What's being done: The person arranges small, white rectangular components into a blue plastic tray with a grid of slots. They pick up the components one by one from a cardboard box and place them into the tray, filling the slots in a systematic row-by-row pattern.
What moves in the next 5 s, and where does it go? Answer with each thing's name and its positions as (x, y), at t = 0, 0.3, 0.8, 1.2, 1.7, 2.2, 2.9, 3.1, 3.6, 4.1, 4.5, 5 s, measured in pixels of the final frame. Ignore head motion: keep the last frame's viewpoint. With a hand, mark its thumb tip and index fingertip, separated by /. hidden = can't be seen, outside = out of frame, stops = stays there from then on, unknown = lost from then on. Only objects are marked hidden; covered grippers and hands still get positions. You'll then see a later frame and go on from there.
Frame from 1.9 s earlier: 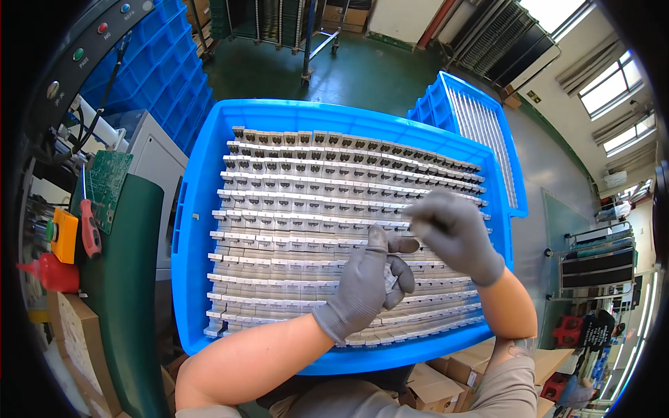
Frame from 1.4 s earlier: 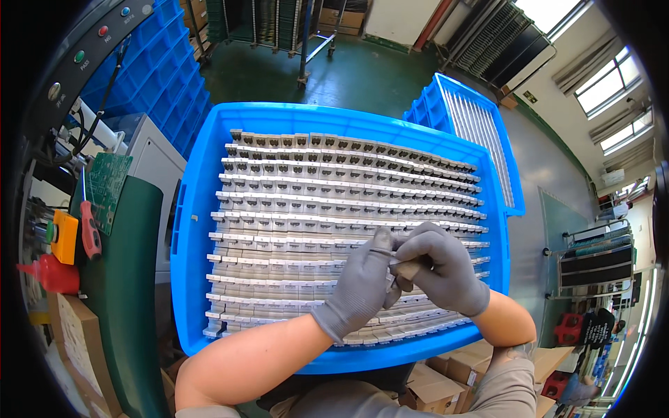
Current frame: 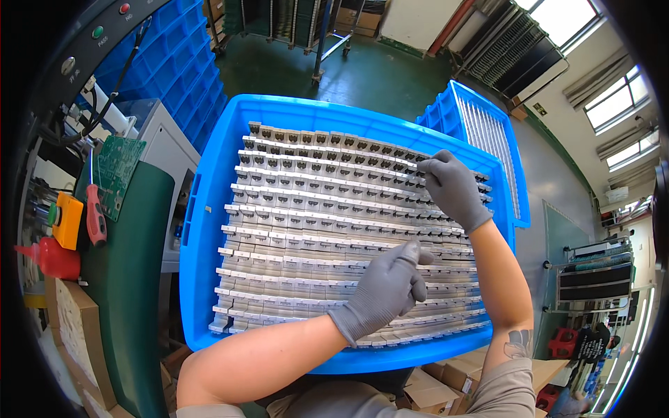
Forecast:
small white rectangular component: hidden hidden (407, 265) (408, 251) (418, 169) (403, 163) (401, 163) (400, 163) (396, 162) (408, 157) hidden hidden
left hand: (411, 239)/(427, 263) (390, 226)/(424, 247) (401, 233)/(423, 269) (401, 231)/(416, 261) (407, 227)/(408, 245) (387, 232)/(391, 243) (374, 217)/(388, 221) (375, 217)/(389, 220) (380, 219)/(393, 223) (382, 218)/(393, 220) (384, 221)/(392, 211) (386, 230)/(389, 219)
right hand: (429, 172)/(423, 166) (420, 248)/(414, 237) (413, 273)/(413, 262) (411, 256)/(411, 254) (420, 176)/(423, 172) (407, 162)/(408, 162) (409, 164)/(407, 163) (405, 163)/(406, 163) (403, 164)/(407, 162) (413, 161)/(414, 160) (393, 250)/(387, 240) (405, 203)/(407, 200)

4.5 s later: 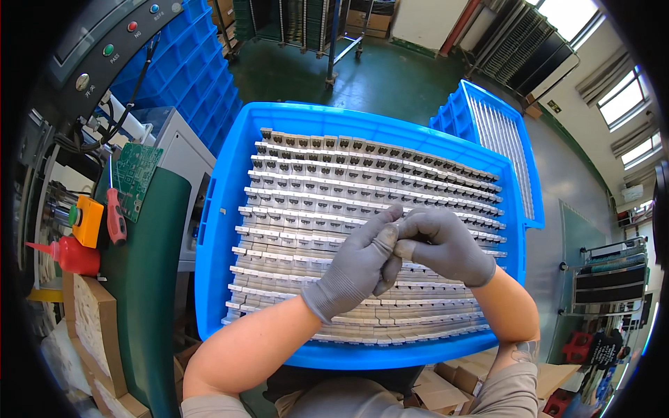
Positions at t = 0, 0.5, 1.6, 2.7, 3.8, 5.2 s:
left hand: (389, 222)/(399, 213) (392, 231)/(397, 220) (363, 204)/(397, 220) (397, 231)/(406, 250) (368, 209)/(404, 226) (383, 220)/(399, 239)
right hand: (398, 250)/(393, 241) (412, 204)/(414, 202) (395, 228)/(387, 219) (403, 167)/(403, 167) (386, 258)/(383, 249) (400, 185)/(397, 186)

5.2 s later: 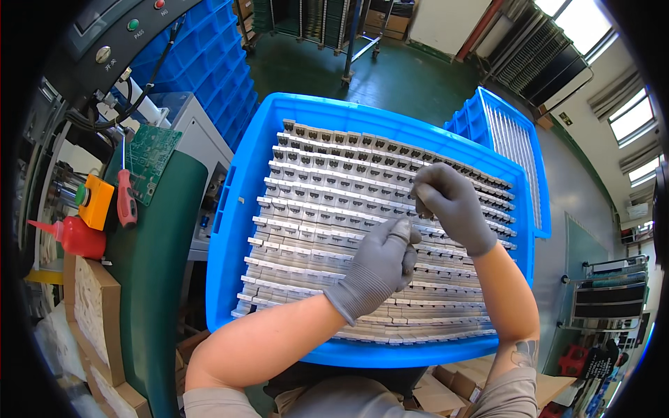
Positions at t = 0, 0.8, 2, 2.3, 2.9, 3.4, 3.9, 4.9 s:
left hand: (404, 219)/(417, 239) (411, 223)/(421, 245) (388, 218)/(411, 246) (391, 219)/(410, 247) (393, 224)/(407, 248) (408, 240)/(415, 262) (406, 240)/(414, 260) (397, 228)/(419, 251)
right hand: (421, 186)/(418, 187) (397, 157)/(401, 156) (396, 273)/(400, 264) (435, 231)/(426, 238) (483, 184)/(481, 178) (473, 170)/(474, 169) (468, 167)/(468, 167) (429, 254)/(430, 240)

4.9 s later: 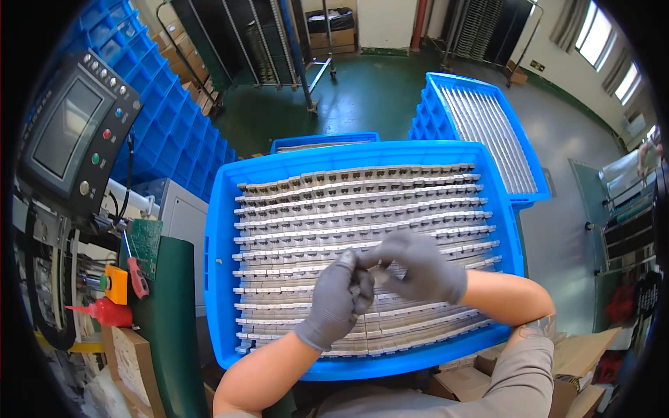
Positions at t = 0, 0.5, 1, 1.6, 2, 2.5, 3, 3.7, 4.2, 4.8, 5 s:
small white rectangular component: hidden hidden hidden (364, 263) (366, 258) (321, 199) stops
left hand: (345, 251)/(374, 265) (341, 251)/(364, 268) (343, 249)/(362, 261) (352, 246)/(363, 263) (359, 256)/(375, 273) (367, 262)/(380, 281) stops
right hand: (378, 268)/(372, 255) (357, 301)/(360, 293) (358, 257)/(359, 253) (372, 268)/(372, 260) (367, 254)/(367, 248) (325, 200)/(327, 195) (319, 200)/(321, 198) (320, 200)/(322, 197) stops

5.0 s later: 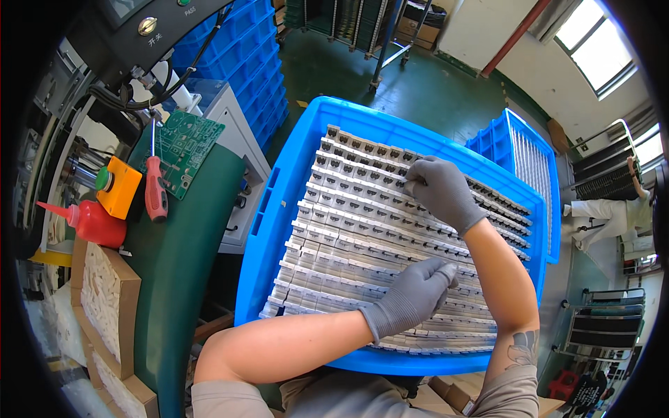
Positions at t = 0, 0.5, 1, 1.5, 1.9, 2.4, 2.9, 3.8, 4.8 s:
handful of small white components: hidden hidden hidden (417, 276) (418, 280) (419, 286) (421, 292) hidden hidden
small white rectangular component: (406, 181) (411, 181) (417, 182) (426, 176) hidden hidden hidden hidden hidden
small white rectangular component: hidden hidden hidden hidden hidden hidden (428, 286) (461, 279) (487, 188)
left hand: (454, 264)/(453, 285) (454, 265)/(453, 287) (425, 234)/(444, 266) (409, 221)/(439, 253) (413, 231)/(444, 260) (413, 244)/(439, 276) (421, 246)/(448, 270) (446, 257)/(451, 280) (437, 265)/(440, 283)
right hand: (415, 183)/(415, 180) (413, 184)/(416, 183) (426, 184)/(418, 180) (422, 187)/(424, 178) (422, 303)/(425, 290) (418, 309)/(424, 300) (434, 289)/(440, 280) (457, 278)/(471, 271) (491, 188)/(492, 186)

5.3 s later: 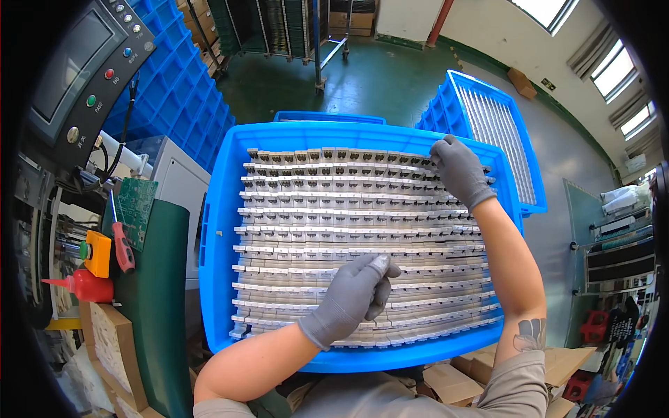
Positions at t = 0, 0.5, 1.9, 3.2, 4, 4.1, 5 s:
small white rectangular component: hidden hidden hidden (394, 257) (423, 156) stops
left hand: (382, 258)/(395, 275) (378, 252)/(393, 271) (367, 240)/(393, 274) (388, 254)/(391, 266) (397, 262)/(397, 270) stops
right hand: (436, 156)/(436, 156) (439, 159)/(436, 153) (384, 286)/(383, 276) (404, 252)/(406, 246) (427, 156)/(428, 156) (428, 156)/(429, 155) (433, 159)/(427, 155)

